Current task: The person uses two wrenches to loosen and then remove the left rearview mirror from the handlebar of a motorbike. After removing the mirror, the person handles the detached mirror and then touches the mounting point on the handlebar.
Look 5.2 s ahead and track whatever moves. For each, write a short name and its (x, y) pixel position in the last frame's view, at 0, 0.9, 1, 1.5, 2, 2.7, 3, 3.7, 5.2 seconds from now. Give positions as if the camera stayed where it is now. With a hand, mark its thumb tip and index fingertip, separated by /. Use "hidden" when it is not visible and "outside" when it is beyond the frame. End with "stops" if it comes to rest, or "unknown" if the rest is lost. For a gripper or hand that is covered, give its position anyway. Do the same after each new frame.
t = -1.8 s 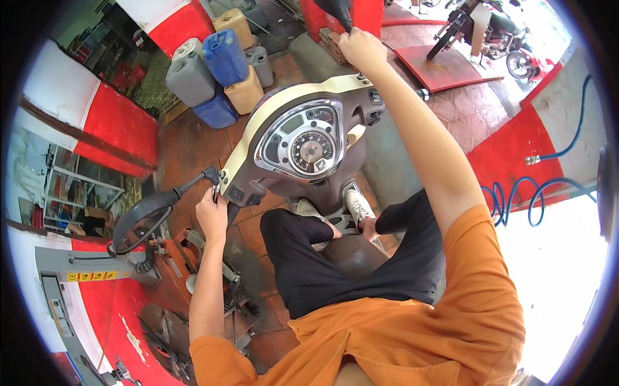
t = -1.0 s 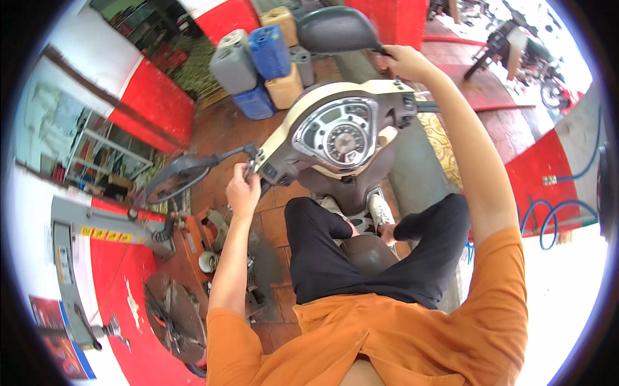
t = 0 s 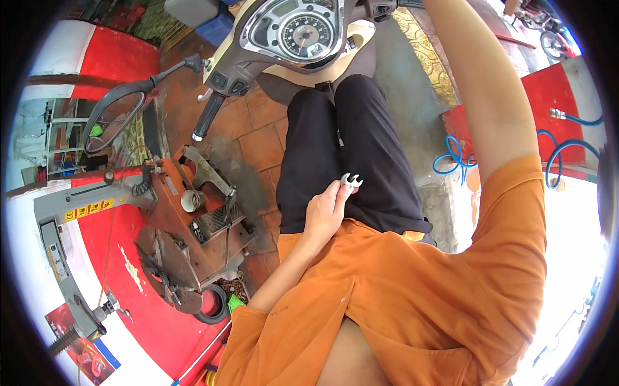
larger silver wrench: (345, 185) (302, 5) outside outside outside outside outside outside outside
smaller silver wrench: (340, 188) (330, 198) stops
left hand: (348, 188)/(345, 192) (344, 6)/outside outside outside outside outside outside outside outside

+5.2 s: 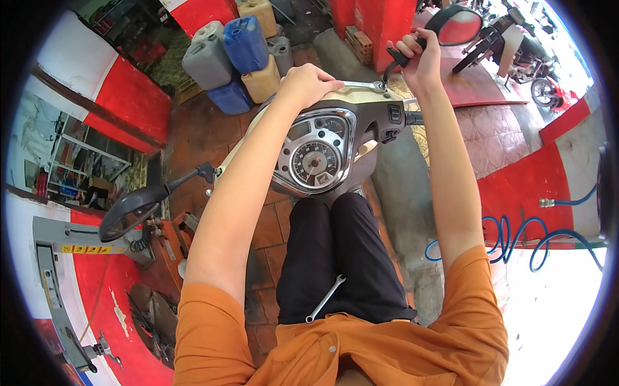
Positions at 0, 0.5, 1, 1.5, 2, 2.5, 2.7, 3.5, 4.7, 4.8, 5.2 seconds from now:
black rearview mirror: (455, 26) (395, 5) (386, 6) (311, 3) (417, 78) (448, 85) (482, 76) (386, 6) (414, 87) (449, 85) (477, 49)
right hand: (416, 28)/(420, 43) (389, 18)/(390, 23) (369, 9)/(373, 24) (335, 33)/(339, 33) (381, 66)/(379, 64) (397, 62)/(404, 84) (428, 58)/(417, 56) (372, 15)/(384, 29) (386, 71)/(383, 55) (390, 58)/(388, 60) (411, 46)/(420, 60)

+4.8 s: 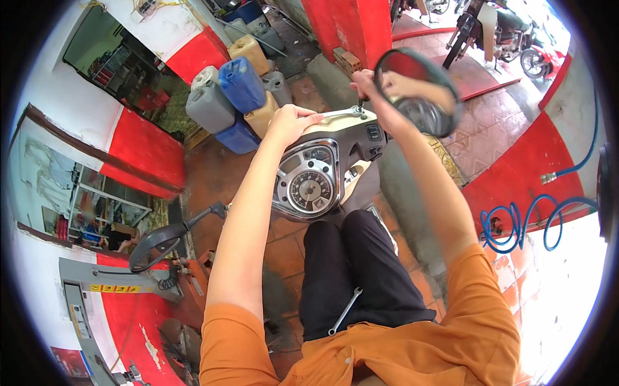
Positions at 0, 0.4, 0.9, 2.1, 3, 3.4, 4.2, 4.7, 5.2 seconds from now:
black rearview mirror: (417, 92) (433, 48) (408, 33) (285, 44) (368, 106) (373, 104) (418, 33) (373, 21) (330, 34)
right hand: (357, 82)/(358, 83) (372, 66)/(384, 76) (369, 48)/(383, 72) (330, 73)/(322, 67) (349, 102)/(344, 90) (341, 83)/(350, 84) (367, 51)/(365, 60) (361, 40)/(362, 52) (331, 57)/(348, 55)

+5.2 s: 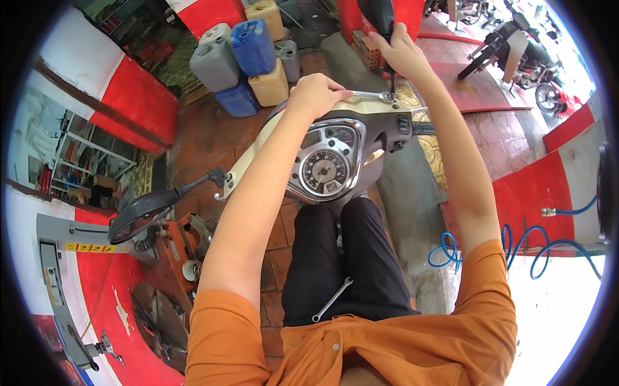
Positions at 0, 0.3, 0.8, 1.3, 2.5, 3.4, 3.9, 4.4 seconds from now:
black rearview mirror: (377, 14) (329, 11) (442, 85) (480, 84) (462, 36) (316, 22) (410, 105) (476, 59)
right hand: (373, 36)/(389, 40) (357, 46)/(373, 40) (397, 74)/(397, 67) (421, 72)/(409, 70) (408, 38)/(408, 36) (366, 62)/(372, 57) (400, 87)/(403, 75) (420, 65)/(411, 61)

